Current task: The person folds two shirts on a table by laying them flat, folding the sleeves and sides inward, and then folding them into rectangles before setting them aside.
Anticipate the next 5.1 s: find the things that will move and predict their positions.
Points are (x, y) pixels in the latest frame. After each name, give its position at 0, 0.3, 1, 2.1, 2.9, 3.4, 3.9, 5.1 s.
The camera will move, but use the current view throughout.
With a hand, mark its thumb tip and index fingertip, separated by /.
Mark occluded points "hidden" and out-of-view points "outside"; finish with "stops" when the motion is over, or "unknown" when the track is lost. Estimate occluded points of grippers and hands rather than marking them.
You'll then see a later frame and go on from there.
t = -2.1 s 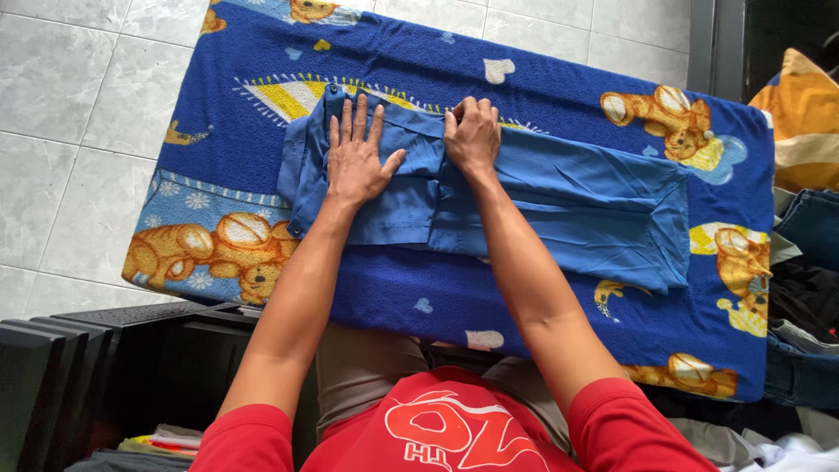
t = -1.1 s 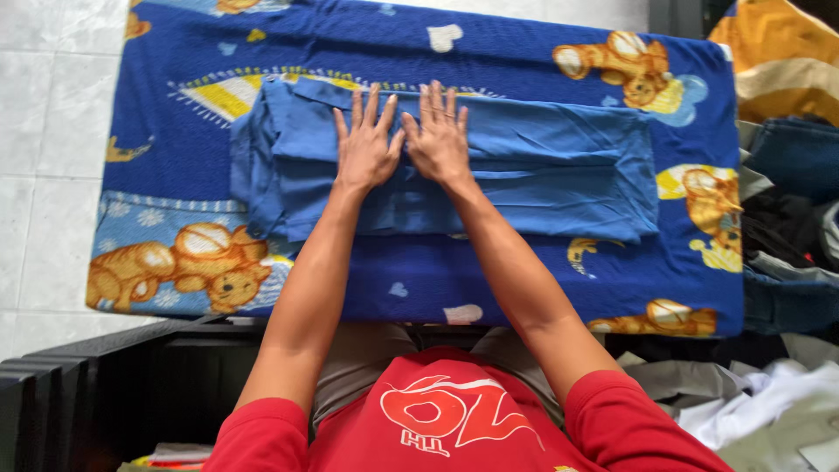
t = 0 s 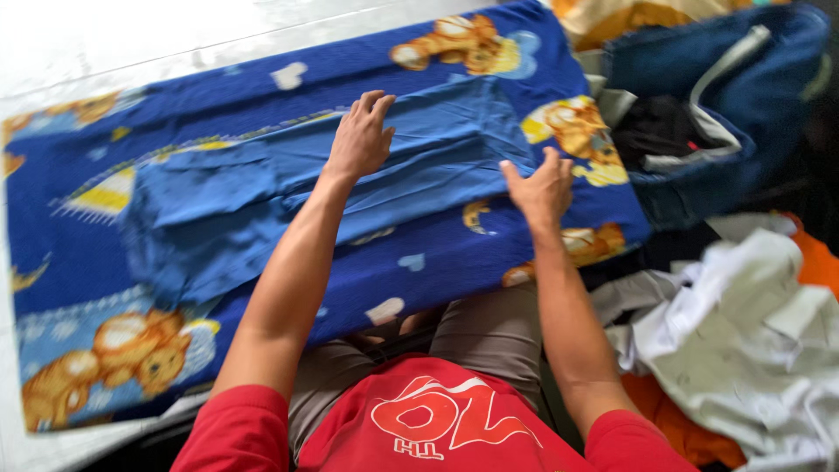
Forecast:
blue collared shirt: (328, 184) (330, 185) (339, 188) (285, 201) (286, 203) (279, 206) stops
left hand: (394, 129)/(389, 95) (462, 100)/(482, 67) (485, 89)/(493, 88) (300, 133)/(301, 123) (322, 125)/(310, 115) (317, 144)/(301, 121) (341, 192)/(324, 166) (338, 240)/(295, 213)
right hand: (505, 164)/(547, 149) (507, 178)/(543, 167) (522, 170)/(540, 160) (341, 213)/(338, 191) (326, 223)/(322, 211) (335, 203)/(331, 187) (364, 166)/(373, 125) (338, 224)/(347, 154)

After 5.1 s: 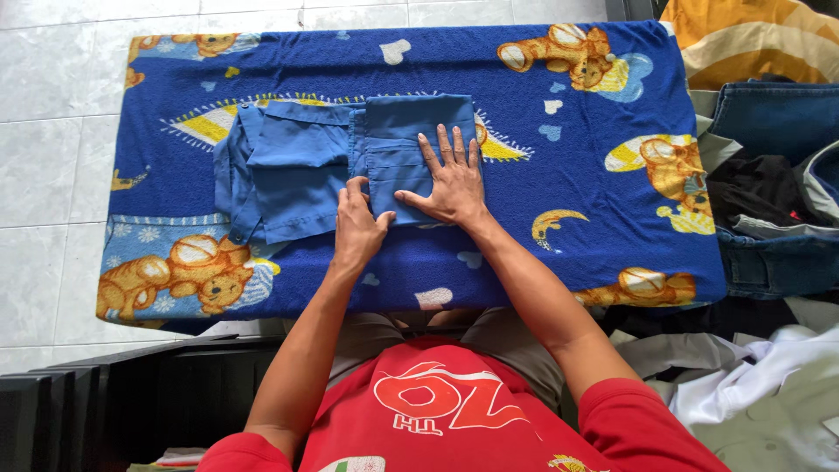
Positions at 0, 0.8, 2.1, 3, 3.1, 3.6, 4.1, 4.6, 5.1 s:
blue collared shirt: (349, 167) (366, 169) (292, 166) (287, 160) (293, 156) (304, 178) (308, 174) (296, 158) (286, 202)
left hand: (394, 211)/(360, 177) (505, 226)/(487, 211) (244, 217)/(247, 224) (298, 165)/(271, 134) (296, 170)/(265, 135) (327, 191)/(295, 164) (314, 167)/(289, 157) (265, 150)/(287, 145) (302, 220)/(279, 205)
right hand: (396, 197)/(421, 134) (476, 106)/(485, 105) (240, 100)/(243, 85) (310, 176)/(320, 131) (304, 176)/(320, 131) (349, 169)/(387, 148) (339, 168)/(352, 162) (293, 137)/(290, 92) (270, 270)/(240, 256)

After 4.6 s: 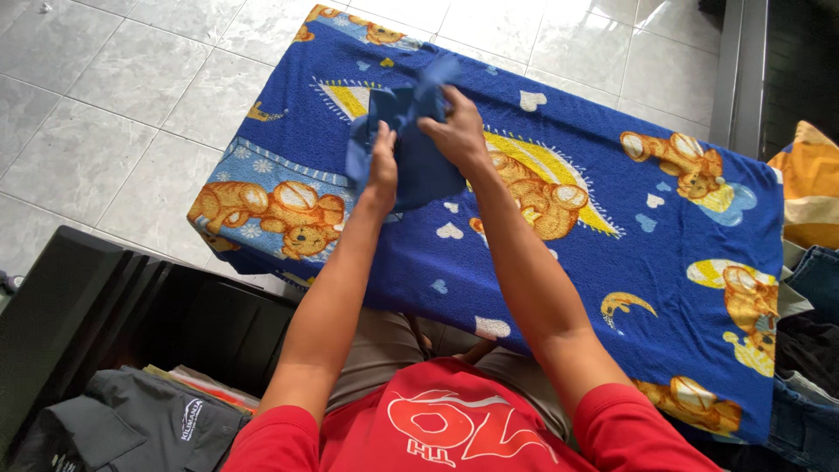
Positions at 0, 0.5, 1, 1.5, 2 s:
blue collared shirt: (409, 142) (384, 174) (388, 191) (386, 221) (389, 216)
left hand: (382, 125)/(394, 129) (373, 198)/(362, 177) (300, 188)/(331, 183) (315, 221)/(299, 210) (339, 162)/(329, 169)
right hand: (421, 123)/(435, 86) (356, 224)/(340, 201) (404, 262)/(383, 240) (441, 227)/(439, 216) (444, 171)/(452, 173)

